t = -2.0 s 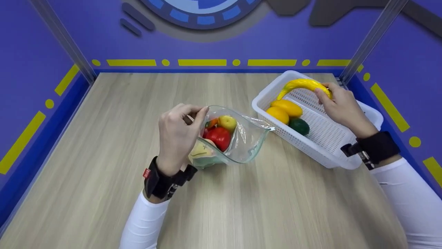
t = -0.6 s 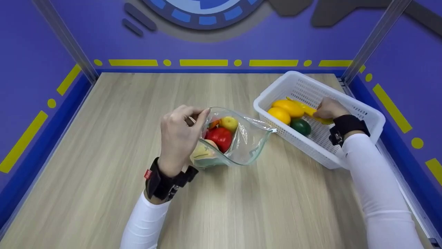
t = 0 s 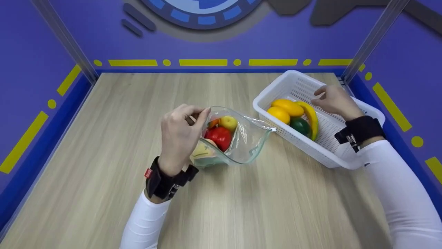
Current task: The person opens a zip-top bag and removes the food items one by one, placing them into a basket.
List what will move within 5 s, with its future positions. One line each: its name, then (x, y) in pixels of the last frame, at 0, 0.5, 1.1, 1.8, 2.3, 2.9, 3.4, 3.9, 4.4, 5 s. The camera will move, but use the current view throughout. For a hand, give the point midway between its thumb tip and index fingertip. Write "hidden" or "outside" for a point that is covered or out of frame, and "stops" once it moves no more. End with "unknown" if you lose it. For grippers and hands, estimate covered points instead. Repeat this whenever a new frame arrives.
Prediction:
clear zip-top bag: (232, 138) (233, 138) (226, 140) (229, 139) (227, 141) (223, 140) (230, 140) stops
pale yellow-pink peach: (207, 147) (207, 147) (207, 147) (201, 149) (201, 151) (224, 144) (265, 135) (306, 113) (324, 114) (330, 119)
right hand: (313, 101) (278, 110) (228, 144) (205, 145) (202, 142) (223, 149) (263, 140) (302, 116) (322, 116) (328, 122)

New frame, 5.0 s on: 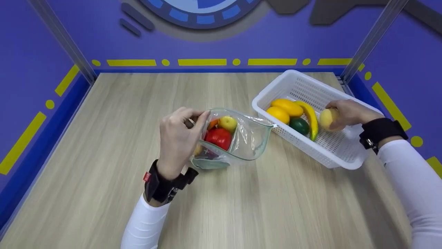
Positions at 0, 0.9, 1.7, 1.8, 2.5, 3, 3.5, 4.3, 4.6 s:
red bell pepper: (219, 139) (219, 139) (219, 139) (219, 139) (214, 139) (211, 141) (212, 141) (227, 138) (247, 136)
right hand: (328, 122) (291, 116) (223, 143) (220, 142) (215, 137) (213, 133) (210, 132) (229, 142) (247, 139)

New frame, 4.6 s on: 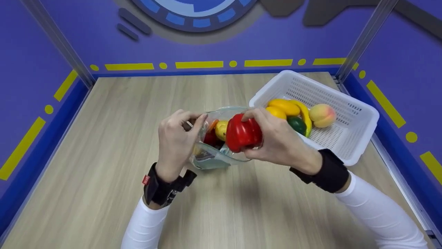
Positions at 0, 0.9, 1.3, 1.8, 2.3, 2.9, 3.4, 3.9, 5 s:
red bell pepper: (244, 133) (338, 120) (344, 126) (338, 129) (341, 131) stops
orange carrot with green top: (212, 126) (212, 126) (212, 126) (212, 126) (212, 126) (212, 126) (212, 126) hidden (213, 136)
right hand: (245, 138) (339, 119) (343, 125) (337, 130) (315, 119) (249, 138) (217, 134) (210, 135) (211, 137)

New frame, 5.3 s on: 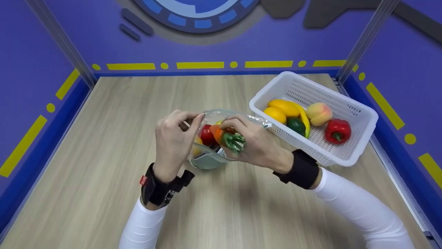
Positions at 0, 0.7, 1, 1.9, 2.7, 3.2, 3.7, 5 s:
orange carrot with green top: (224, 136) (281, 113) (309, 98) (327, 129) (315, 131) stops
right hand: (225, 140) (290, 111) (319, 93) (321, 123) (306, 123) (282, 118) (235, 141) (219, 130)

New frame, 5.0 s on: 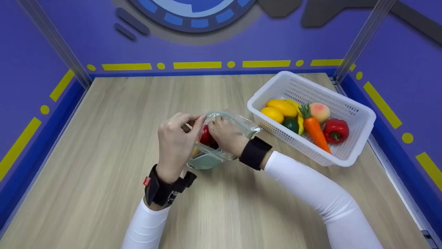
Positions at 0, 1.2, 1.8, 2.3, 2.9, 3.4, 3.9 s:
yellow spotted potato: hidden (220, 137) (270, 122) (305, 121) (309, 136) stops
right hand: (216, 131) (222, 144) (269, 126) (303, 124) (308, 136) (299, 128) (256, 143)

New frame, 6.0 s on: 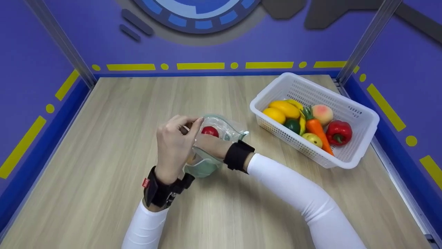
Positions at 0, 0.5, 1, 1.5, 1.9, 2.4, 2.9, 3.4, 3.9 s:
clear zip-top bag: (214, 146) (217, 145) (217, 145) (225, 145) (225, 144) stops
round orange: hidden (196, 155) (218, 141) (239, 138) (263, 126) (291, 93) (292, 92) (289, 95) (288, 94)

